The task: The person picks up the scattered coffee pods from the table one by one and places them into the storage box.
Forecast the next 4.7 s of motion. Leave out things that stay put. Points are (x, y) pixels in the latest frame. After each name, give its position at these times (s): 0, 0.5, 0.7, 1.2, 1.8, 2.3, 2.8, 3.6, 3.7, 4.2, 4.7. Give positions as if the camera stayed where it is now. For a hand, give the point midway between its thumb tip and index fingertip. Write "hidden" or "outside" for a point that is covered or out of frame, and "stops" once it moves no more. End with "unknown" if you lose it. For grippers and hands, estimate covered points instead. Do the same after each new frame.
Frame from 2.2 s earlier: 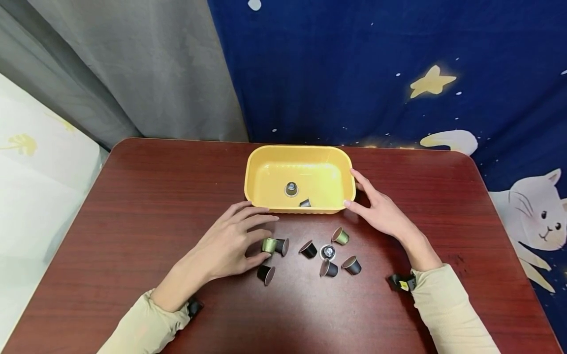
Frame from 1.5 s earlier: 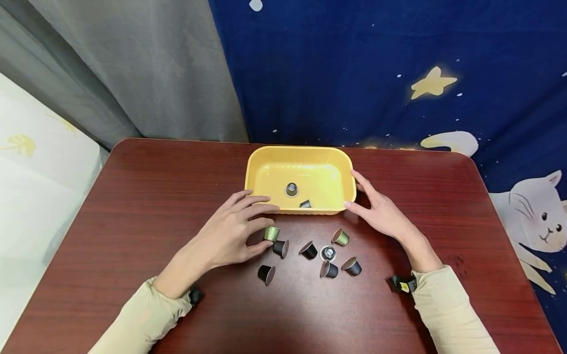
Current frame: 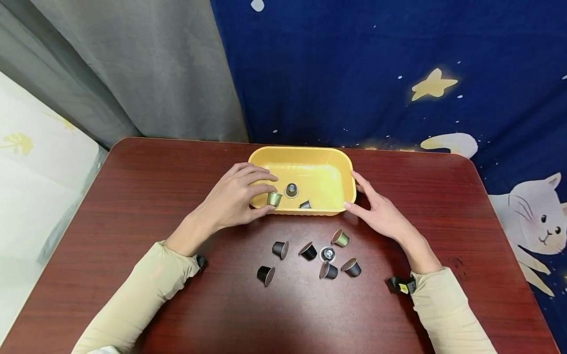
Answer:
green coffee pod: (274, 200) (275, 194) (277, 192) (280, 190) (283, 193) (283, 194) (269, 198) stops

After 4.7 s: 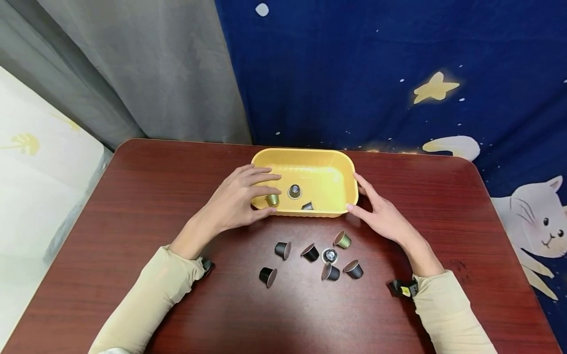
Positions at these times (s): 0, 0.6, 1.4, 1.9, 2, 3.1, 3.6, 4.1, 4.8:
left hand: (272, 201) (270, 214) (270, 233) (273, 248) (273, 248) (270, 267) (267, 278) (261, 283) (260, 280)

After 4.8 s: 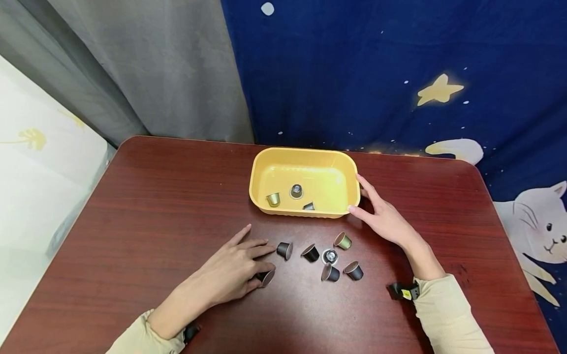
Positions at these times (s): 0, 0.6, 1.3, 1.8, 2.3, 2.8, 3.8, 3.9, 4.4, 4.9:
black coffee pod: (265, 277) (266, 269) (268, 258) (269, 247) (269, 232) (273, 219) (276, 198) (277, 197) (281, 194) (282, 193)
left hand: (260, 279) (264, 270) (265, 258) (266, 247) (266, 231) (270, 217) (276, 198) (277, 197) (281, 196) (282, 195)

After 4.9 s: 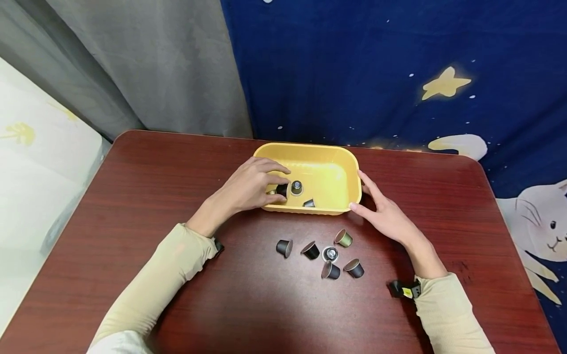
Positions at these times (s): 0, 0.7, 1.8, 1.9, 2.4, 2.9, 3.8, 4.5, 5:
left hand: (282, 192) (283, 193) (283, 192) (282, 191) (282, 190) (281, 196) (281, 208) (280, 223) (284, 237)

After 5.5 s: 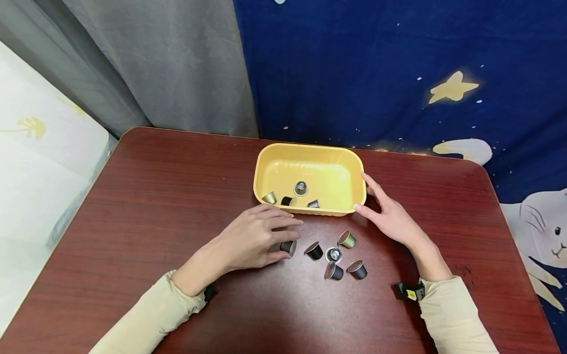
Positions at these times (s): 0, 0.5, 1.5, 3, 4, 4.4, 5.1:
black coffee pod: (288, 248) (289, 249) (289, 251) (296, 243) (293, 219) (290, 208) (288, 194)
left hand: (290, 246) (289, 250) (288, 251) (294, 244) (290, 218) (288, 208) (285, 193)

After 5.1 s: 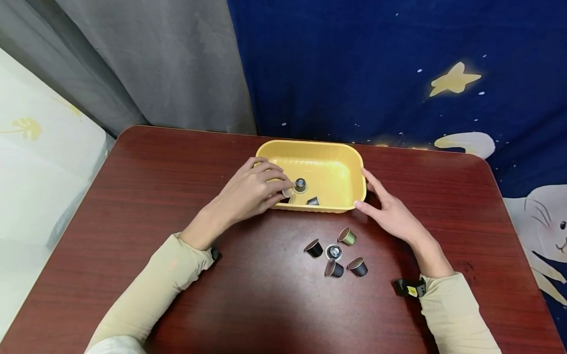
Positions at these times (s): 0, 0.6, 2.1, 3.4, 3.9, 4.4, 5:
left hand: (283, 191) (282, 183) (281, 181) (269, 185) (262, 185) stops
right hand: (355, 186) (354, 186) (355, 186) (357, 212) (349, 224) (343, 232) (341, 236)

